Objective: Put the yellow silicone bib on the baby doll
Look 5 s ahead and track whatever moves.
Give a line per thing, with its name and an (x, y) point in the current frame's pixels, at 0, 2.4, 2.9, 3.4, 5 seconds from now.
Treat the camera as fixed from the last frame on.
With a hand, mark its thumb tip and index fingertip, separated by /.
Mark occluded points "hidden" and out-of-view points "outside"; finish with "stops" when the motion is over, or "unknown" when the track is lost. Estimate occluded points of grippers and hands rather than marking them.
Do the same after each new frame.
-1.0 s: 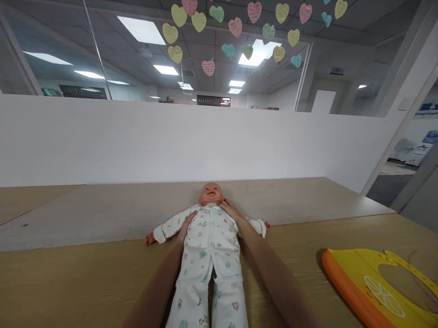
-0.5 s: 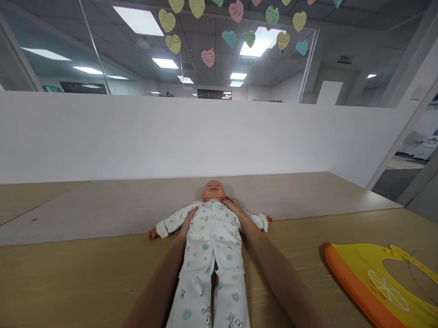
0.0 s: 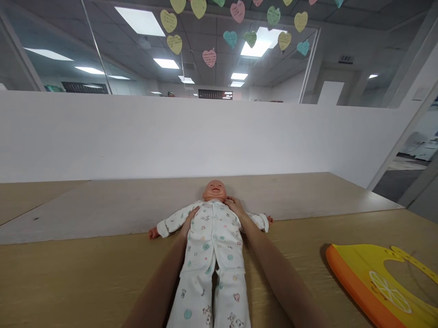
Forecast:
left hand: (200, 208)/(206, 206) (170, 225)/(173, 236) (172, 226)/(172, 216) (173, 228)/(172, 222) (184, 230)/(183, 233)
right hand: (224, 202)/(223, 199) (270, 216)/(268, 212) (260, 226)/(259, 215) (255, 224)/(253, 214) unknown

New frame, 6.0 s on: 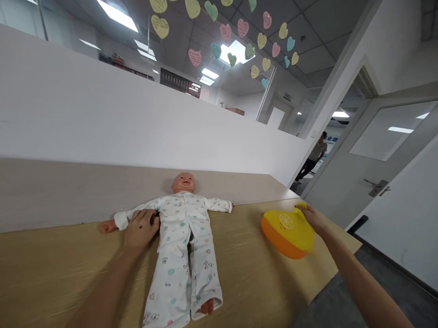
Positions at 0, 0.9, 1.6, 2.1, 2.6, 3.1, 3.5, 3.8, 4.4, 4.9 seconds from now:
yellow silicone bib with orange pocket: (287, 228) (208, 236) (197, 193) (189, 200) (190, 201) (190, 204) (192, 202) (190, 201) (187, 204) (185, 200)
left hand: (157, 218)/(157, 218) (175, 218)/(190, 215) (179, 183)/(158, 166) (170, 188)/(156, 174) (181, 189)/(177, 189) (181, 190)/(177, 191) (180, 189)/(175, 189) (178, 186)/(174, 185) (178, 192)/(175, 191) (174, 190)/(173, 189)
right hand: (296, 208)/(298, 213) (229, 181)/(222, 178) (220, 168)/(216, 170) (208, 175)/(204, 176) (207, 181)/(204, 184) (203, 198)/(197, 195) (204, 185)/(204, 189) (205, 183)/(204, 186) (202, 187)/(197, 186) (199, 185)/(195, 186)

